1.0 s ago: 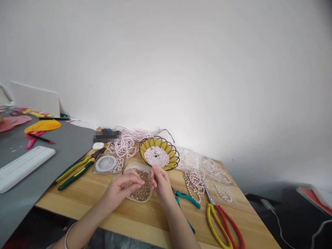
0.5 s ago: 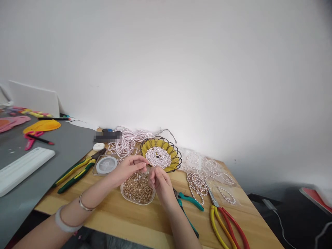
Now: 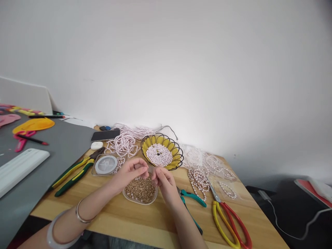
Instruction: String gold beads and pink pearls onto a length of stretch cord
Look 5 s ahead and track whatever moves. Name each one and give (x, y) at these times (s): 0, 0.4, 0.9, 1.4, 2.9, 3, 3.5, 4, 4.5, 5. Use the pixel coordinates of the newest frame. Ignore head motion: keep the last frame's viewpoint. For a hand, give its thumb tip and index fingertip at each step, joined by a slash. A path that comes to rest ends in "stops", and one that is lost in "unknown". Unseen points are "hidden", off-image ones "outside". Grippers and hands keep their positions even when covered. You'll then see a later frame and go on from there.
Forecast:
left hand: (150, 167)/(147, 170) (152, 173)/(152, 174) (147, 164)/(147, 166) (151, 171)/(149, 171) (147, 163)/(145, 167) (149, 166)/(146, 169) (151, 174)/(150, 172) (150, 173)/(149, 172) (148, 173)/(149, 174) (146, 173)/(146, 177)
right hand: (157, 169)/(153, 181) (157, 167)/(153, 180) (160, 166)/(152, 168) (153, 170)/(149, 181) (159, 167)/(147, 162) (156, 169)/(144, 167) (154, 171)/(145, 170) (151, 171)/(149, 183) (152, 172)/(152, 184) (150, 172)/(153, 184)

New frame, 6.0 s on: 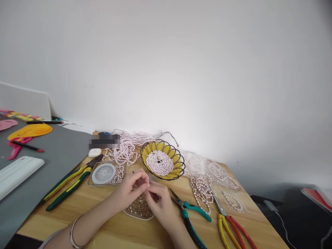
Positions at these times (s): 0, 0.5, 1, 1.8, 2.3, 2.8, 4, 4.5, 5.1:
clear stretch cord: (147, 187) (148, 184) (147, 184) (145, 193) (144, 188) (142, 190) (148, 191) (154, 189) (154, 188)
left hand: (149, 184)/(146, 188) (148, 181)/(148, 180) (149, 179)/(145, 181) (152, 190)/(148, 191) (147, 176)/(144, 178) (138, 175)/(139, 170) unknown
right hand: (144, 190)/(149, 204) (145, 185)/(138, 194) (145, 187)/(138, 198) (142, 193)/(138, 205) (141, 192)/(136, 199) (145, 189)/(139, 194) (153, 186)/(146, 193) (155, 185)/(153, 196) (154, 186)/(154, 199)

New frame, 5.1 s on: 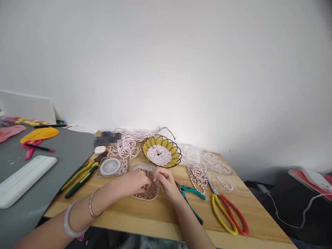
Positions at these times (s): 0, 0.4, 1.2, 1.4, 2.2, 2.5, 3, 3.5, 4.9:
clear stretch cord: (155, 174) (151, 168) (155, 173) (155, 173) (154, 174) (153, 174) (150, 170) (152, 167) (151, 175)
left hand: (142, 188)/(145, 195) (145, 190)/(148, 194) (146, 165)/(146, 162) (146, 166)/(146, 162) (147, 169)/(146, 164) (147, 171)/(149, 165) (143, 163)/(146, 160) (144, 176)/(146, 177) (145, 164)/(145, 157)
right hand: (154, 172)/(155, 183) (149, 168)/(154, 179) (157, 181)/(166, 187) (157, 181)/(166, 187) (156, 182)/(165, 189) (153, 179)/(160, 188) (151, 168)/(152, 178) (151, 166)/(152, 176) (152, 180)/(159, 191)

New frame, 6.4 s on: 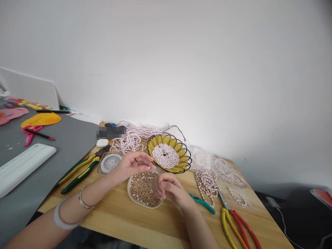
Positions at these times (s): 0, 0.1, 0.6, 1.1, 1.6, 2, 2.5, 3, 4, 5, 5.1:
clear stretch cord: (158, 179) (158, 179) (153, 174) (166, 165) (164, 167) (164, 167) (163, 166) (160, 167) (156, 184) (155, 187) (154, 187)
pink pearl: (150, 168) (151, 168) (152, 171) (167, 164) (165, 166) (164, 165) (163, 165) (161, 166) (157, 188) (155, 190) (155, 191)
left hand: (151, 169)/(152, 162) (151, 168)/(153, 162) (148, 166)/(154, 151) (146, 175)/(150, 177) (146, 177)/(149, 178) (148, 173)/(147, 175) (146, 176)/(147, 176) (149, 175)/(149, 176) (151, 165)/(151, 169) (152, 167)/(152, 172) (152, 167)/(152, 172)
right hand: (158, 183)/(164, 196) (158, 183)/(164, 195) (153, 175)/(149, 184) (166, 167)/(161, 176) (163, 168)/(161, 179) (163, 168)/(161, 178) (161, 168)/(160, 178) (160, 168)/(160, 180) (157, 191)/(160, 199) (156, 193)/(159, 201) (156, 193)/(158, 202)

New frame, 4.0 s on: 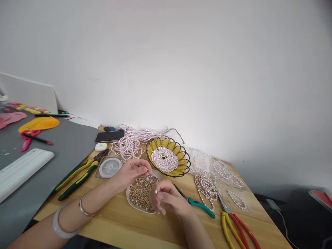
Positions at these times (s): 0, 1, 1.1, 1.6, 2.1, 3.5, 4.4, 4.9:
clear stretch cord: (155, 189) (154, 191) (153, 191) (154, 190) (154, 190) (154, 191) (161, 182) (166, 177)
pink pearl: (156, 192) (154, 194) (154, 195) (155, 194) (155, 195) (155, 194) (161, 182) (166, 177)
left hand: (150, 169)/(149, 173) (151, 171)/(150, 176) (151, 171)/(151, 176) (150, 171)/(151, 177) (150, 171)/(151, 176) (150, 173)/(151, 177) (151, 164)/(148, 172) (147, 164)/(141, 173)
right hand: (156, 195)/(159, 204) (155, 197)/(158, 206) (155, 198)/(157, 207) (155, 198)/(158, 205) (155, 198)/(159, 205) (155, 197)/(158, 205) (161, 185)/(160, 196) (167, 179)/(165, 190)

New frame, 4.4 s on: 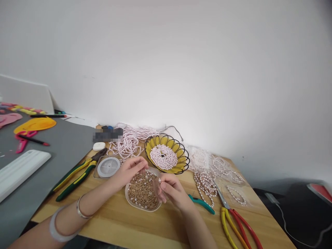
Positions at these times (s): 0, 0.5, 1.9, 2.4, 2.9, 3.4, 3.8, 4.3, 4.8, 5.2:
clear stretch cord: (159, 181) (165, 175) (157, 182) (154, 186) (153, 185) (153, 182) (153, 176) (160, 169) stops
pink pearl: (159, 181) (165, 175) (157, 182) (154, 188) (153, 187) (154, 184) (153, 177) hidden hidden hidden
pink pearl: hidden hidden (148, 168) (147, 167) (148, 168) (148, 167) (150, 173) (161, 167) stops
left hand: (149, 163)/(147, 170) (146, 163)/(140, 171) (149, 169)/(149, 167) (148, 167)/(149, 165) (149, 168)/(149, 167) (149, 167)/(148, 164) (150, 173)/(152, 162) (146, 166)/(148, 168) (146, 179)/(153, 180) (148, 179)/(149, 182)
right hand: (160, 183)/(159, 194) (166, 177)/(164, 188) (157, 185)/(158, 195) (154, 191)/(157, 202) (154, 190)/(157, 200) (153, 186)/(156, 196) (154, 178)/(155, 188) (159, 171)/(157, 182) stops

